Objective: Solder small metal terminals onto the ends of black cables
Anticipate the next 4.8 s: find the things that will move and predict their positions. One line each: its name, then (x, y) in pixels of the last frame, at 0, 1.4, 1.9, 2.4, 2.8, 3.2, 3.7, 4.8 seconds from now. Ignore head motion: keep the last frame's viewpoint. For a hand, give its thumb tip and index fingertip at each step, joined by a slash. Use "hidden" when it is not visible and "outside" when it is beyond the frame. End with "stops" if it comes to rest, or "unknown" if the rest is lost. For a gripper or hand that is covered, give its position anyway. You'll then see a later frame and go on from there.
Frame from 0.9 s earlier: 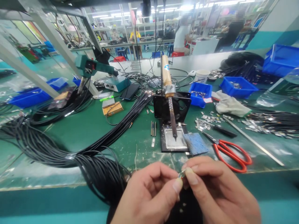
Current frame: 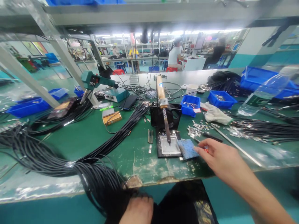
black cable with metal terminal: hidden (120, 135) (141, 154) (186, 196) (185, 195) (187, 196) (185, 197) (185, 190)
left hand: (151, 212)/(156, 211) (122, 137)/(120, 132) unknown

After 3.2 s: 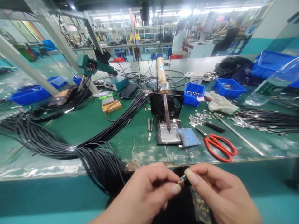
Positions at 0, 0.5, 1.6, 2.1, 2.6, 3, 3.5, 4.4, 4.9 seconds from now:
left hand: (184, 186)/(183, 191) (182, 185)/(184, 194) (181, 184)/(183, 181) (179, 193)/(184, 189) (180, 188)/(177, 179) (181, 188)/(178, 182) (179, 184)/(178, 185) (176, 178)/(179, 183) (176, 179)/(178, 185)
right hand: (186, 173)/(183, 178) (183, 174)/(182, 184) (181, 165)/(182, 181) (183, 170)/(183, 183) stops

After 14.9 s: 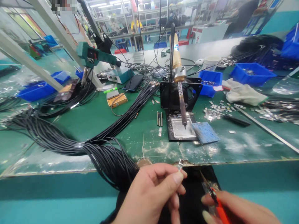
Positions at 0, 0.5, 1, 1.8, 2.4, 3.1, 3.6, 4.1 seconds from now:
red-handled scissors: hidden hidden (240, 193) (230, 191) (225, 191) (222, 190) (220, 203) hidden
black cable with metal terminal: (180, 167) (187, 177) (193, 182) (193, 190) (195, 191) (195, 192) (196, 197) (194, 198)
left hand: (183, 171)/(187, 180) (188, 178)/(192, 199) (189, 184)/(191, 193) (192, 194)/(196, 190) (195, 196)/(200, 194) (194, 195)/(199, 194) (198, 197)/(201, 197) (190, 189)/(194, 197)

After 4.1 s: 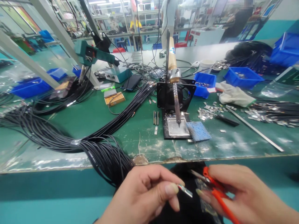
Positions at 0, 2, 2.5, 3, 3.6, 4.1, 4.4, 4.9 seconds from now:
red-handled scissors: hidden (208, 186) (213, 188) (219, 191) (216, 198) (207, 203) (206, 204) (235, 135)
black cable with metal terminal: (184, 190) (182, 185) (184, 176) (183, 176) (187, 182) (187, 190) (188, 192) (189, 193)
left hand: (181, 182)/(184, 189) (181, 178)/(182, 187) (184, 181)/(183, 185) (183, 181)/(183, 185) (190, 188)/(187, 191) (189, 196)/(190, 200) (192, 195)/(192, 200) (194, 200)/(190, 202)

